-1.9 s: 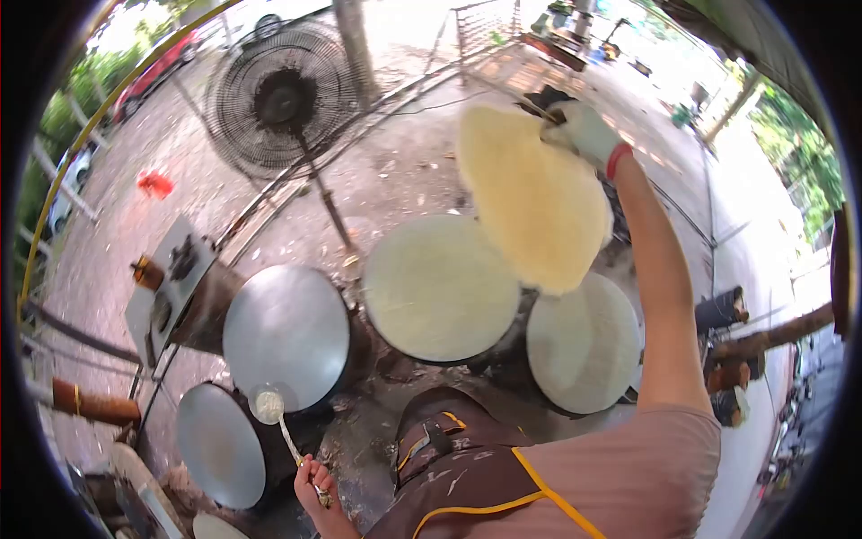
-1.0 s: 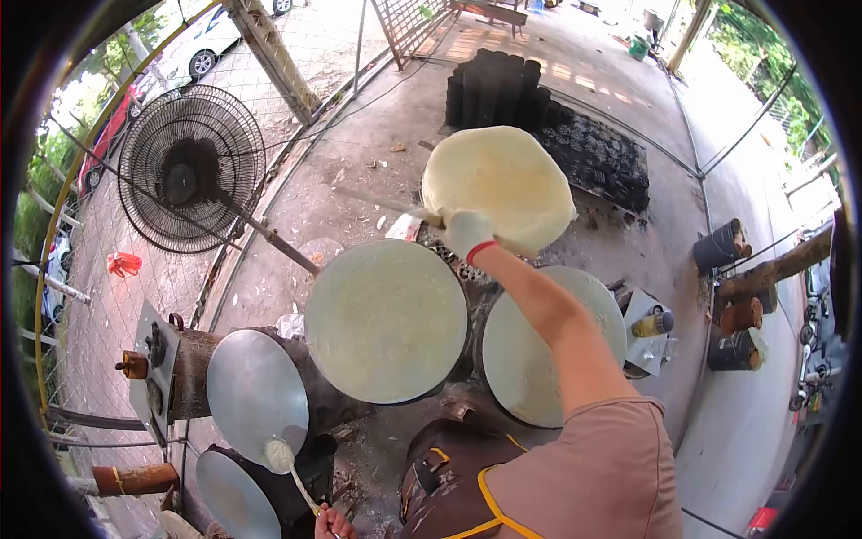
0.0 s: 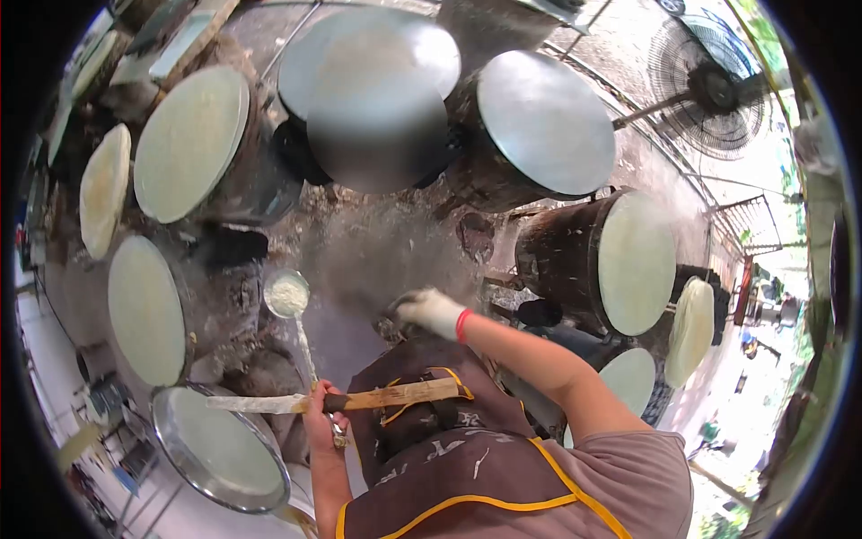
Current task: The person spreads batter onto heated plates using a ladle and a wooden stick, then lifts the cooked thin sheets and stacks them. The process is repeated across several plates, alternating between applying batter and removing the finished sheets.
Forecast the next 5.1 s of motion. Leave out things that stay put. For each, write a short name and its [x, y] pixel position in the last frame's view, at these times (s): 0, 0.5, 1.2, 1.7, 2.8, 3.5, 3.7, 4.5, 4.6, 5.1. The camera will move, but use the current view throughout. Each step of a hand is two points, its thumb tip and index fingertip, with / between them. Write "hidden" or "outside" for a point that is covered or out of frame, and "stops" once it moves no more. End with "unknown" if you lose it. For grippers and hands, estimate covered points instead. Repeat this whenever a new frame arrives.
long-handled metal ladle: [302, 337] [309, 333] [322, 322] [318, 330] [253, 481] [208, 509] outside [183, 410] [226, 356] [637, 121]
flat wooden spreading stick: [337, 402] [347, 384] [355, 365] [355, 376] [217, 438] [211, 487] [157, 531] [299, 353] [399, 307] [606, 209]
left hand: [314, 385]/[325, 385] [311, 369]/[324, 364] [323, 355]/[336, 350] [326, 365]/[337, 361] [278, 487]/[281, 487] [220, 511]/[230, 521] outside [206, 439]/[206, 453] [240, 389]/[238, 409] [609, 178]/[603, 171]
right hand: [400, 312]/[394, 309] [480, 201]/[480, 206] [482, 197]/[485, 195] [483, 195]/[488, 200] [231, 441]/[228, 431] [207, 487]/[213, 487] [154, 530]/[164, 531] [312, 364]/[291, 343] [432, 327]/[411, 305] [606, 216]/[603, 203]

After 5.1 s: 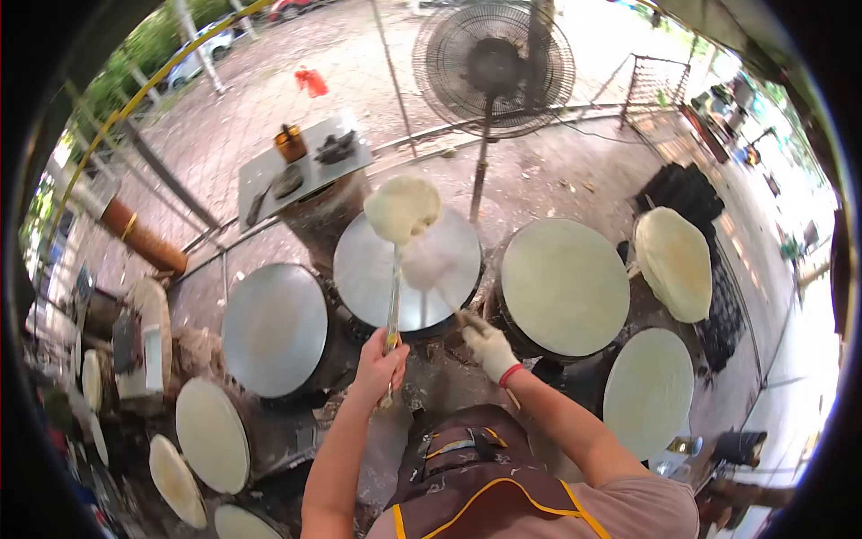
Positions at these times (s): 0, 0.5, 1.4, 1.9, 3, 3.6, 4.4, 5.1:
long-handled metal ladle: [396, 276] [418, 243] [357, 225] [340, 249] [304, 282] [349, 322] [359, 348] [231, 371]
flat wooden spreading stick: [465, 321] [467, 292] [445, 281] [409, 261] [408, 262] [470, 263] [452, 270] [372, 353]
left hand: [407, 346]/[399, 347] [405, 276]/[402, 272] [331, 269]/[333, 248] [303, 296]/[310, 272] [325, 323]/[322, 325] [367, 379]/[357, 374] [370, 411]/[358, 397] [252, 424]/[252, 417]
right hand: [466, 330]/[462, 315] [464, 307]/[471, 300] [436, 276]/[436, 274] [406, 268]/[408, 267] [419, 262]/[419, 269] [467, 265]/[469, 272] [453, 273]/[449, 273] [365, 362]/[373, 363]

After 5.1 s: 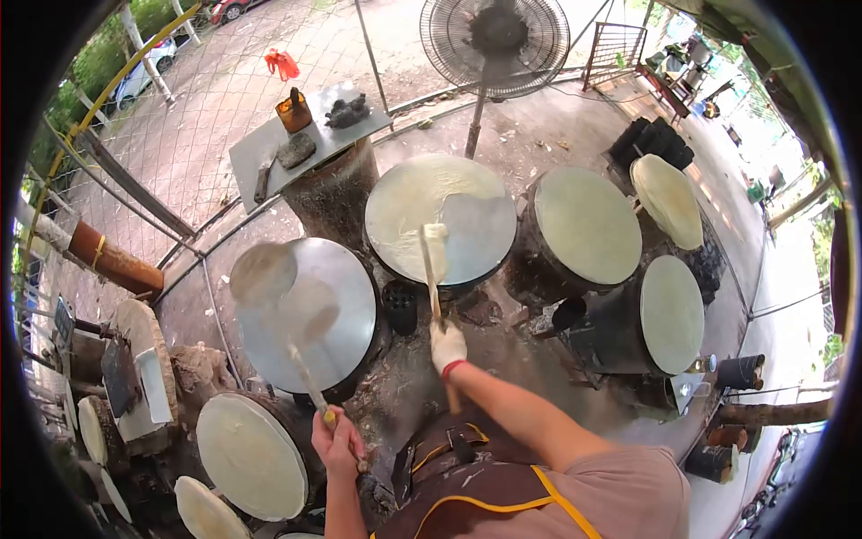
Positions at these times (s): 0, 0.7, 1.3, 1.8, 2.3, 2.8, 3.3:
long-handled metal ladle: [299, 361] [314, 397] [453, 342] [476, 318] [457, 323] [486, 313] [468, 288]
flat wooden spreading stick: [436, 310] [472, 303] [526, 275] [531, 234] [515, 255] [516, 210] [508, 240]
left hand: [344, 420]/[340, 412] [361, 455]/[353, 444] [483, 398]/[482, 388] [508, 382]/[504, 373] [472, 372]/[471, 365] [498, 358]/[501, 355] [495, 324]/[489, 325]
right hand: [434, 320]/[437, 322] [466, 310]/[464, 316] [532, 282]/[529, 284] [539, 245]/[537, 243] [514, 259]/[508, 255] [519, 215]/[513, 214] [519, 244]/[510, 246]

